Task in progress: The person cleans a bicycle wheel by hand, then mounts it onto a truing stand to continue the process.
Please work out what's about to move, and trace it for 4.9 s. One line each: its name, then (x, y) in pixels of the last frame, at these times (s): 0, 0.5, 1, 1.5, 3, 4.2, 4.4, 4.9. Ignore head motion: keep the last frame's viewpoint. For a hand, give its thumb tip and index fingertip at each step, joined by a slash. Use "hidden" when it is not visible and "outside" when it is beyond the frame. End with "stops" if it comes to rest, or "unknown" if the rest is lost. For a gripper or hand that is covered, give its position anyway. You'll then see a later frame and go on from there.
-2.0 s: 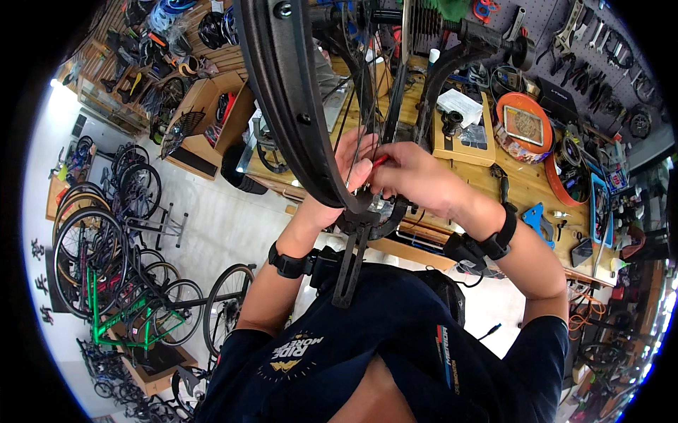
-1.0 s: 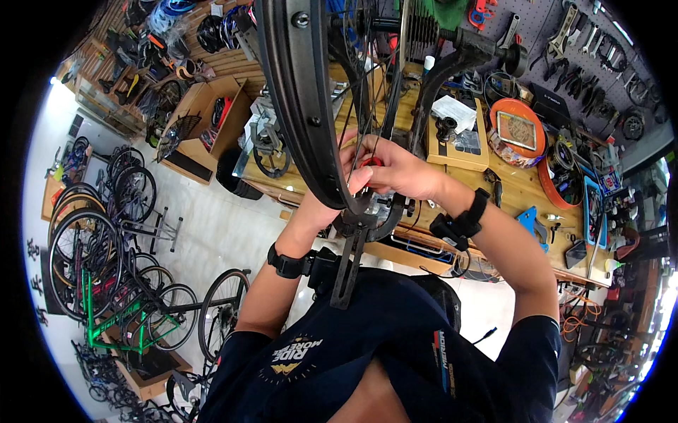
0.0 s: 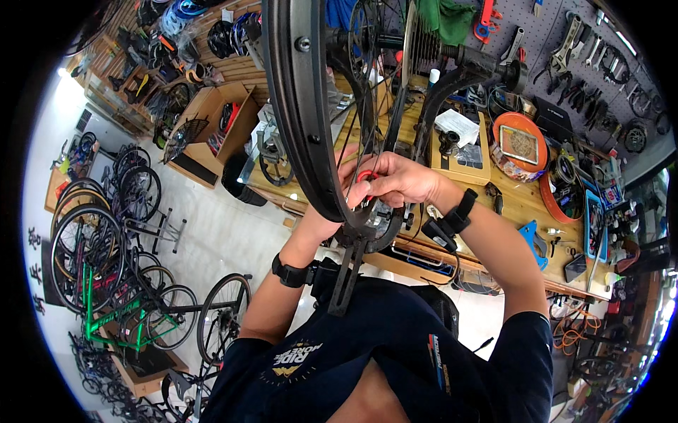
black bicycle wheel: (323, 106) (333, 109) (326, 115) (324, 109) (320, 101) (318, 120) (317, 112) (289, 118)
red spoke wrench: (367, 180) (365, 182) (366, 183) (365, 181) (351, 176) (352, 166) (353, 173) (362, 188)
left hand: (365, 183)/(358, 144) (359, 178)/(366, 156) (379, 197)/(361, 201) (382, 196)/(367, 189) (337, 150)/(386, 163) (359, 152)/(363, 171) (357, 163)/(358, 177) (367, 188)/(370, 187)
right hand: (367, 188)/(358, 190) (362, 185)/(377, 199) (412, 178)/(411, 183) (381, 138)/(389, 147) (363, 143)/(371, 162) (404, 227)/(415, 212) (406, 210)/(410, 217) (409, 238)/(413, 225)

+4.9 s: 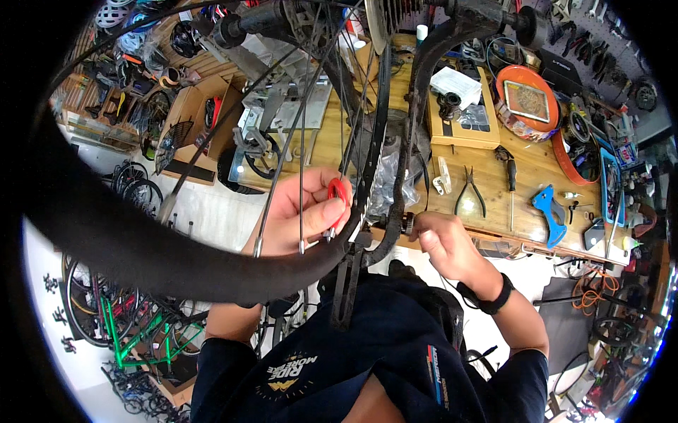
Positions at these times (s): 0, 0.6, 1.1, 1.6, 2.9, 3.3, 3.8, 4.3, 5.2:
black bicycle wheel: (222, 137) (224, 144) (235, 155) (233, 154) (237, 136) (246, 113) (284, 98) (285, 81) (285, 81)
red spoke wrench: (336, 204) (318, 200) (323, 204) (327, 205) (338, 205) (333, 205) (339, 200) (345, 194) (345, 194)
left hand: (341, 206)/(348, 199) (310, 199)/(328, 194) (315, 201)/(330, 195) (319, 202)/(336, 199) (336, 195)/(351, 189) (335, 194)/(350, 183) (338, 177)/(352, 169) (228, 85)/(226, 67) (218, 17)/(248, 13)
right hand: (411, 238)/(415, 218) (410, 221)/(414, 215) (415, 229)/(414, 230) (415, 235)/(416, 225) (399, 225)/(411, 215) (431, 189)/(435, 187) (542, 11)/(521, 26) (542, 11)/(518, 33) (525, 6)/(509, 17)

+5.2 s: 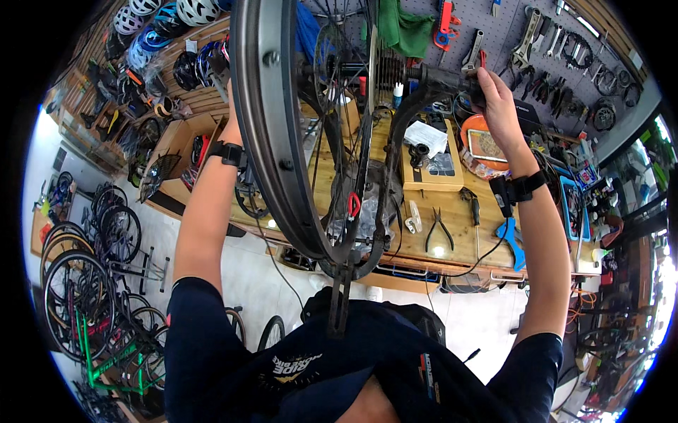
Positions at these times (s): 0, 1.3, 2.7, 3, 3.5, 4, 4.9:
black bicycle wheel: (302, 122) (302, 122) (302, 122) (273, 154) (271, 159) (264, 153) (277, 156)
red spoke wrench: (354, 206) (354, 206) (354, 206) (354, 206) (348, 196) (350, 196) (338, 224)
left hand: (242, 62)/(267, 64) (251, 55)/(260, 59) (292, 166)/(300, 146) (319, 197)/(315, 169) (342, 201)/(346, 177) (344, 206)/(357, 193) (328, 238)/(339, 228)
right hand: (480, 70)/(468, 79) (482, 59)/(469, 80) (450, 64)/(465, 73) stops

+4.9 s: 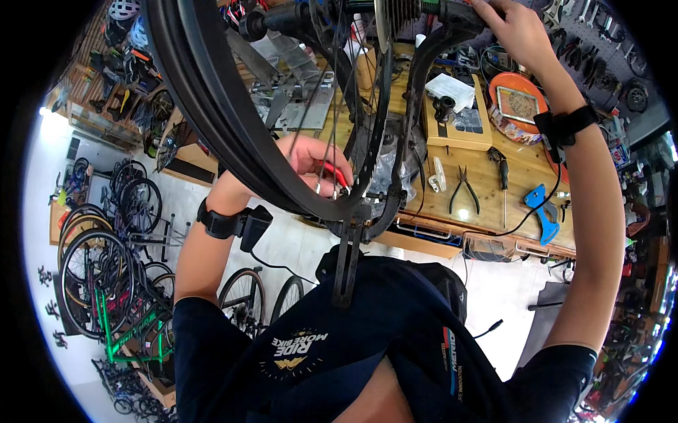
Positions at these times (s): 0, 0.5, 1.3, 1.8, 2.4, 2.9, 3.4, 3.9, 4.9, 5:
red spoke wrench: (334, 173) (245, 57) (334, 169) (334, 167) (345, 164) (355, 153) (329, 152) (338, 161) (328, 155) (320, 143)
left hand: (333, 193)/(346, 182) (197, 79)/(274, 73) (347, 194)/(344, 165) (348, 190)/(353, 158) (357, 185)/(357, 168) (364, 172)/(363, 161) (339, 178)/(327, 168) (345, 187)/(338, 175) (338, 183)/(324, 172) (329, 169)/(316, 166)
right hand: outside/(490, 13) outside/(491, 15) (417, 191)/(431, 189) (397, 196)/(402, 201) (406, 203)/(409, 194) (404, 214)/(408, 195) (404, 214)/(408, 196) (403, 211)/(407, 196) (404, 197)/(406, 201) (404, 197)/(405, 201)

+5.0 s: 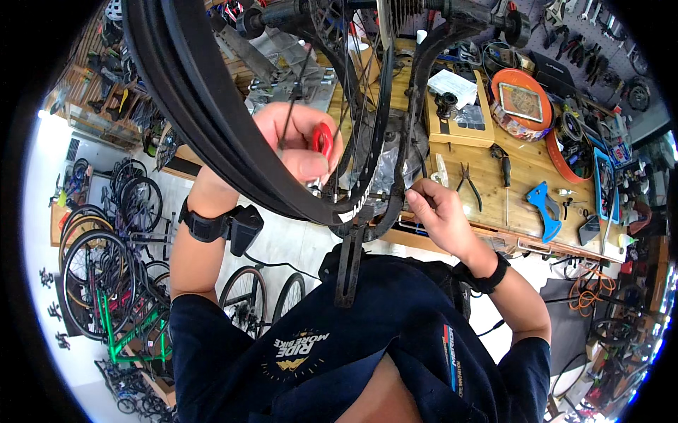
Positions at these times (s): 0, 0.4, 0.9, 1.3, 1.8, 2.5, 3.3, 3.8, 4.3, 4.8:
black bicycle wheel: (261, 106) (262, 106) (262, 106) (262, 107) (262, 109) (266, 113) (445, 59) (443, 49) (389, 49) (435, 49)
red spoke wrench: (321, 145) (347, 162) (361, 149) (344, 163) (335, 160) (362, 151) (367, 151) (372, 150) (350, 157) (364, 155)
left hand: (331, 172)/(317, 168) (352, 187)/(347, 174) (367, 169)/(364, 161) (348, 191)/(342, 178) (341, 192)/(331, 177) (367, 172)/(363, 162) (369, 169)/(369, 159) (377, 170)/(378, 159) (356, 189)/(364, 183) (370, 177)/(370, 168)
right hand: (407, 196)/(408, 200) (408, 195)/(409, 200) (407, 196)/(408, 201) (407, 195)/(408, 201) (407, 195)/(408, 201) (408, 196)/(409, 201) (420, 191)/(420, 200) (424, 192)/(420, 195) (425, 195)/(420, 191) (423, 191)/(420, 199)

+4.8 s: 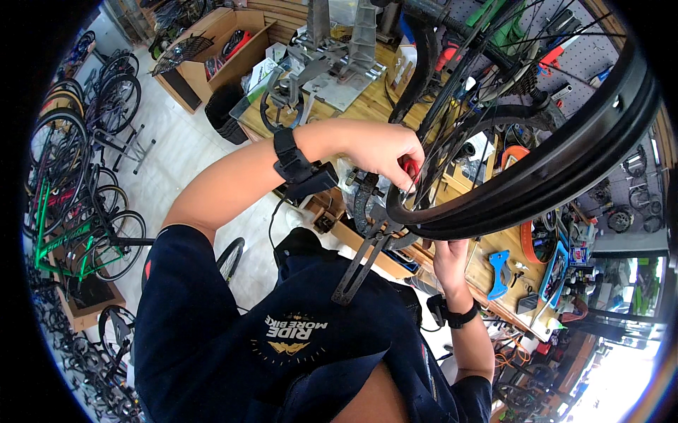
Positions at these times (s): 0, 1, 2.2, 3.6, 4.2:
black bicycle wheel: (519, 127) (521, 130) (487, 133) (468, 128) (376, 100)
red spoke wrench: (410, 169) (434, 176) (409, 170) hidden (408, 175)
left hand: (409, 192)/(406, 182) (434, 208)/(427, 203) (414, 203)/(409, 189) (434, 202)/(427, 186) (404, 191)/(398, 178)
right hand: (437, 223)/(428, 227) (437, 223)/(428, 224) (414, 239)/(426, 215) (424, 230)/(436, 220) (440, 247)/(447, 242)

